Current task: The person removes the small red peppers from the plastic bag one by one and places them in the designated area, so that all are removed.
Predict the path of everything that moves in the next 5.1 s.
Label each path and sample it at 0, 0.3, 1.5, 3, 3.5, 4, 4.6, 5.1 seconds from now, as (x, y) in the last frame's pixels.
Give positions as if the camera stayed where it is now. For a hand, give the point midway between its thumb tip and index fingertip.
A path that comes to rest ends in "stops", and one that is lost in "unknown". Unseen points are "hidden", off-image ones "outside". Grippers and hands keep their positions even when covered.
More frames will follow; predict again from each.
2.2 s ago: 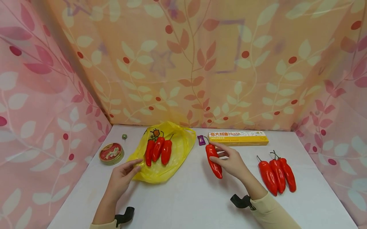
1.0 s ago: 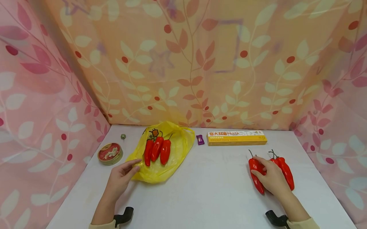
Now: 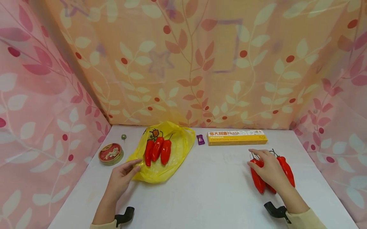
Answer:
small red pepper: (166, 151) (166, 151) (166, 151) (165, 153) (166, 153) (166, 153) (178, 156) (195, 157)
right hand: (249, 157) (236, 152) (180, 140) (160, 145) (161, 144) (160, 144) (173, 146) (190, 146)

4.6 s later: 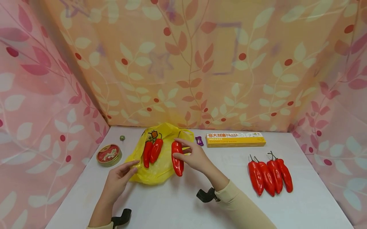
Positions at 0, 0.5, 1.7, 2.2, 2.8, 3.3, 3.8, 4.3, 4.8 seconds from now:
small red pepper: (177, 158) (194, 158) (237, 170) (244, 175) stops
right hand: (172, 148) (189, 148) (234, 159) (240, 166) (241, 167) (240, 163) (221, 152) (203, 147) (183, 144)

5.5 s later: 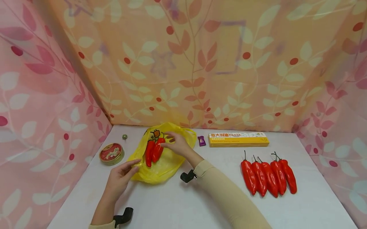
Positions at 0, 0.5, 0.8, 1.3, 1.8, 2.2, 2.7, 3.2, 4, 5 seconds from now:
small red pepper: (158, 149) (158, 150) (159, 151) (159, 153) (164, 155) (173, 156) (187, 157) (204, 161) (230, 171) (240, 178)
right hand: (161, 139) (155, 141) (156, 144) (154, 143) (156, 146) (167, 147) (181, 147) (198, 151) (225, 160) (235, 167)

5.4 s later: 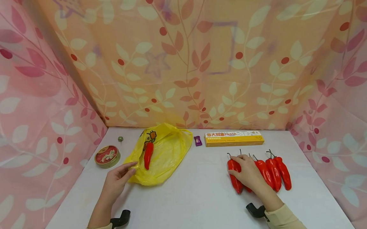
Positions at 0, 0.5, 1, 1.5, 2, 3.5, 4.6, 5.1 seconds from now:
small red pepper: (149, 155) (149, 155) (149, 155) (149, 155) (149, 155) (152, 159) (185, 160) (207, 165)
right hand: (230, 166) (222, 156) (197, 149) (171, 142) (149, 143) (146, 151) (179, 150) (201, 156)

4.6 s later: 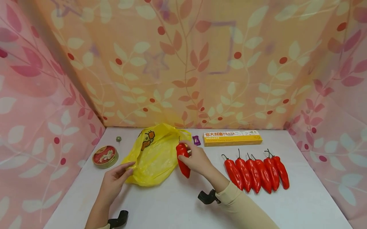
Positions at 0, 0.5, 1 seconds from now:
small red pepper: (183, 160) (205, 165) (219, 174)
right hand: (178, 150) (199, 156) (213, 165)

